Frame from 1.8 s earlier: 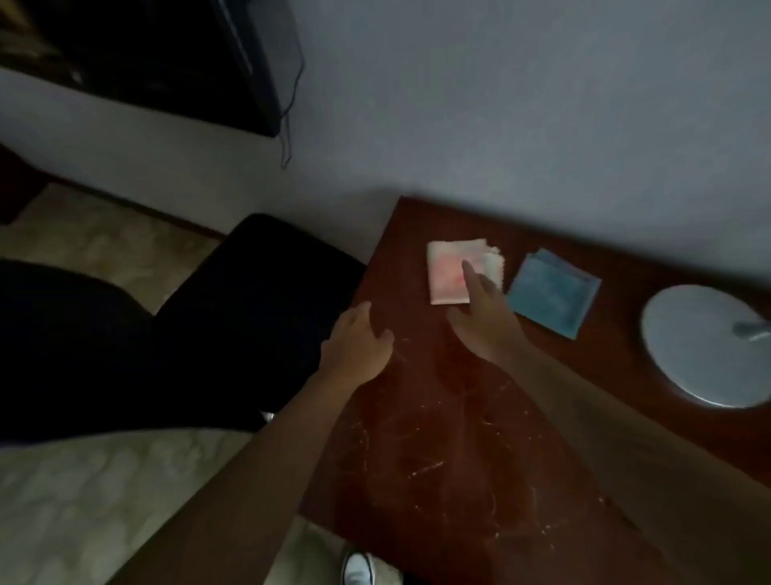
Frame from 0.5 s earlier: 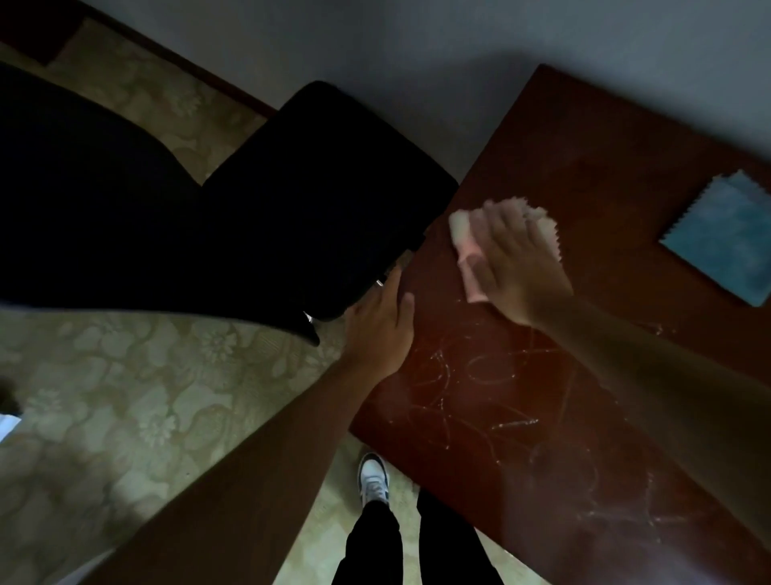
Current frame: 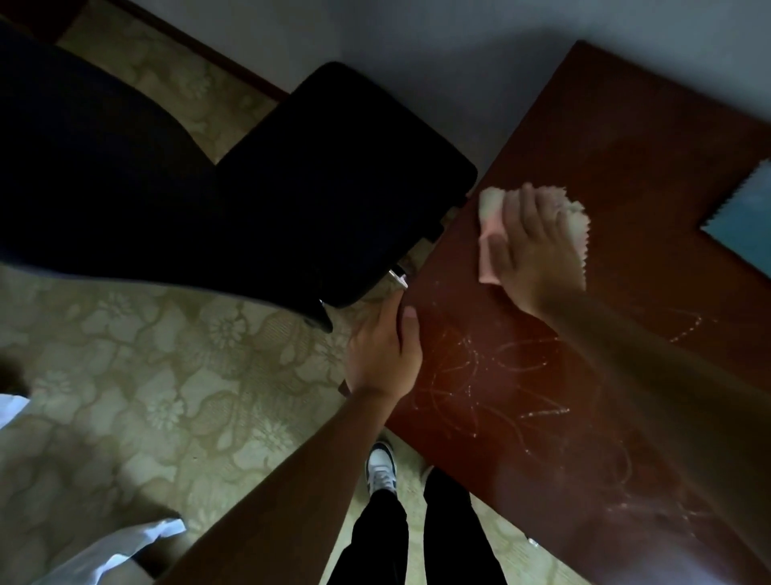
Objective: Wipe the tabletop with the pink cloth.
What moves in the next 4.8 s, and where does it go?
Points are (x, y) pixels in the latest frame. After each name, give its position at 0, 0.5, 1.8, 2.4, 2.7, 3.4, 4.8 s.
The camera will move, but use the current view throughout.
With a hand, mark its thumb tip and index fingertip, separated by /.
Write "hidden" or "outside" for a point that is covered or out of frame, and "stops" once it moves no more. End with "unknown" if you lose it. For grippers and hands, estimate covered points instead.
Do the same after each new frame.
pink cloth: (532, 238) (503, 262) (550, 245) (451, 312) (468, 329) (412, 388) (454, 357)
left hand: (410, 308)/(403, 283) (416, 310)/(408, 286) (411, 310)/(403, 288) (392, 313)/(400, 309) (358, 348)/(371, 358) (363, 344)/(374, 328) (384, 345)/(383, 335)
right hand: (499, 233)/(520, 195) (469, 257)/(497, 216) (516, 232)/(535, 198) (418, 309)/(427, 267) (435, 331)/(438, 286) (379, 394)/(385, 347) (415, 352)/(430, 311)

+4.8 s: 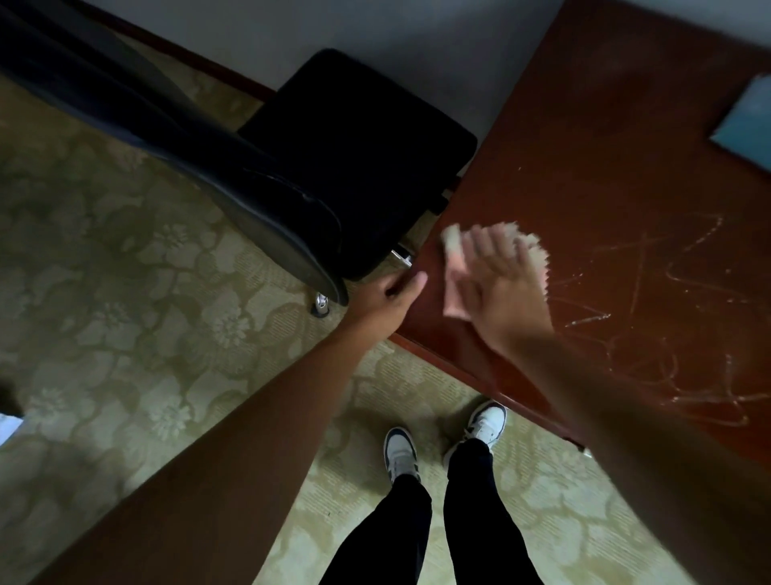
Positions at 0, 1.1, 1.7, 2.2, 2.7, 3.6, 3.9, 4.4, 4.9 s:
pink cloth: (495, 273) (507, 218) (549, 306) (585, 336) (576, 368) (513, 351) (499, 256) (479, 230) (611, 229)
left hand: (423, 272)/(417, 270) (448, 221)/(437, 231) (462, 252)/(419, 236) (459, 283)/(425, 252) (439, 322)/(436, 275) (424, 313)/(424, 273) (443, 306)/(423, 277) (441, 294)/(422, 273) (560, 236)/(541, 207)
right hand: (456, 272)/(465, 234) (477, 226)/(469, 191) (517, 318)/(492, 287) (554, 351)/(528, 319) (554, 373)/(530, 338) (492, 370)/(472, 327) (469, 265)/(459, 228) (454, 242)/(436, 209) (588, 236)/(569, 202)

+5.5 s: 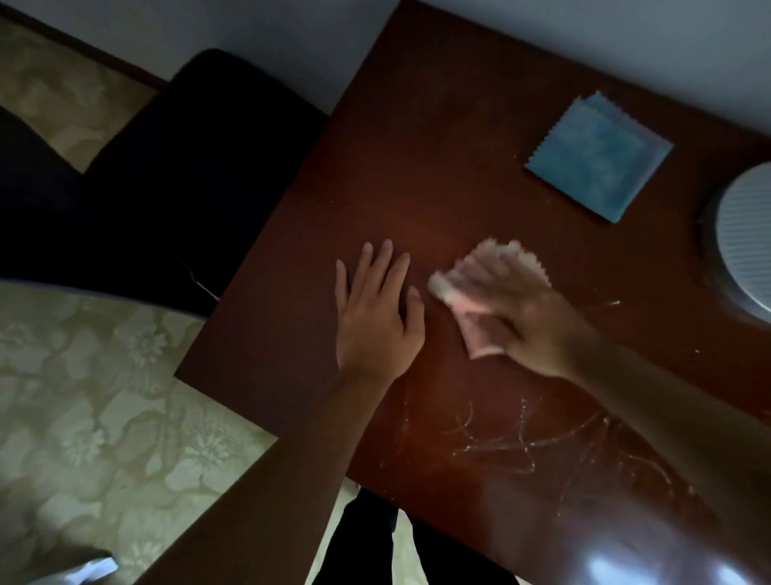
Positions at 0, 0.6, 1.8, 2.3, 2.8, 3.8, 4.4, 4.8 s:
pink cloth: (494, 296) (458, 212) (318, 280) (233, 365) (242, 371) (526, 306) (630, 307) (648, 289)
left hand: (410, 288)/(402, 255) (334, 282)/(334, 249) (229, 291)/(232, 272) (186, 340)/(210, 346) (169, 352)/(185, 332) (442, 368)/(432, 328) (512, 343)/(499, 292) (509, 342)/(497, 299)
right hand: (478, 309)/(456, 267) (426, 205)/(432, 170) (293, 292)/(282, 254) (210, 387)/(194, 349) (210, 400)/(201, 351) (499, 317)/(488, 272) (604, 304)/(600, 263) (625, 283)/(625, 245)

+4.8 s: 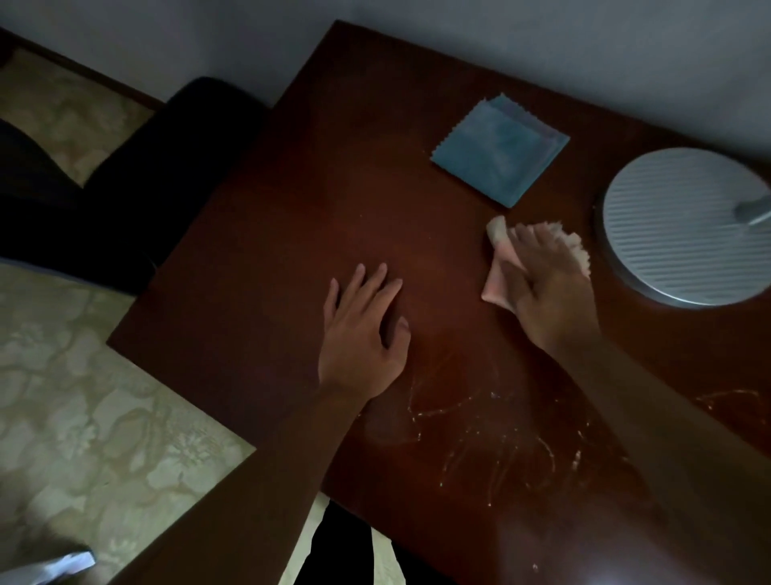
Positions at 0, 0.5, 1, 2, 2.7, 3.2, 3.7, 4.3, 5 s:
pink cloth: (536, 268) (537, 278) (510, 288) (415, 263) (368, 272) (396, 299) (538, 327) (519, 321) (430, 383)
left hand: (401, 315)/(397, 277) (401, 315)/(395, 278) (402, 316)/(395, 279) (376, 290)/(359, 265) (308, 300)/(297, 280) (306, 304)/(302, 288) (414, 337)/(411, 309) (426, 336)/(416, 303) (349, 293)/(341, 262)
right hand: (512, 261)/(516, 227) (514, 277)/(517, 245) (482, 289)/(487, 254) (392, 273)/(385, 237) (350, 284)/(328, 255) (380, 310)/(364, 276) (511, 323)/(513, 283) (490, 315)/(492, 276) (403, 397)/(391, 357)

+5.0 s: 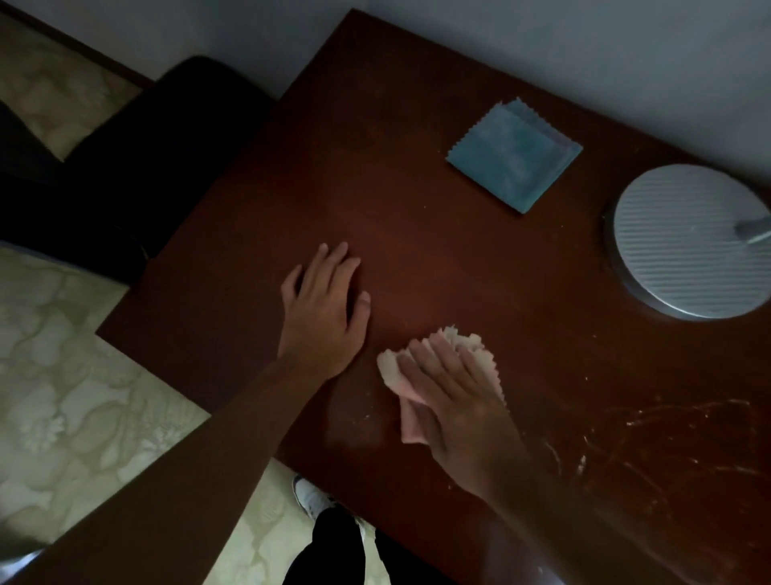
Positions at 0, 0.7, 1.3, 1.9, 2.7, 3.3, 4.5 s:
pink cloth: (442, 385) (447, 205) (382, 144) (362, 178) (499, 339) (459, 384) (353, 405)
left hand: (362, 291)/(353, 259) (361, 283)/(350, 261) (355, 280)/(341, 256) (278, 298)/(271, 286) (299, 347)/(301, 327) (296, 352)/(304, 336) (270, 359)/(289, 340)
right hand: (415, 399)/(402, 358) (430, 202)/(435, 176) (360, 135)/(367, 121) (339, 170)/(339, 150) (480, 336)/(482, 298) (437, 380)/(444, 345) (323, 408)/(334, 363)

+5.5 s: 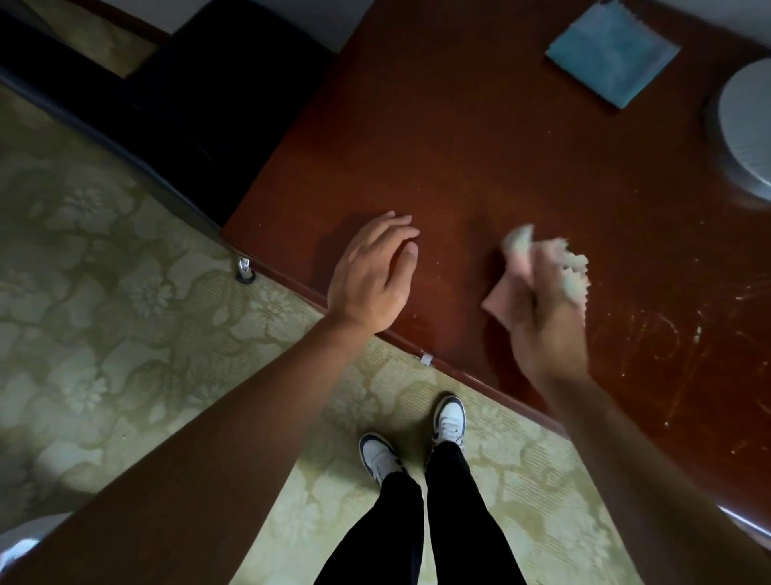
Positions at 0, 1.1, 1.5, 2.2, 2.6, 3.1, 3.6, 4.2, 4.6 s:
pink cloth: (540, 282) (472, 320) (426, 210) (457, 222) (446, 241) (369, 185) (284, 229) (476, 309) (698, 390)
left hand: (407, 243)/(414, 232) (402, 231)/(391, 209) (381, 222)/(366, 208) (380, 222)/(369, 214) (378, 220)/(366, 212) (343, 261)/(300, 224) (328, 307)/(317, 278) (408, 347)/(404, 305) (553, 365)/(522, 313)
right hand: (520, 278)/(532, 239) (446, 348)/(430, 302) (400, 224)/(379, 202) (437, 233)/(420, 208) (420, 251)/(399, 230) (347, 192)/(330, 178) (273, 251)/(245, 233) (452, 325)/(432, 297) (652, 397)/(652, 355)

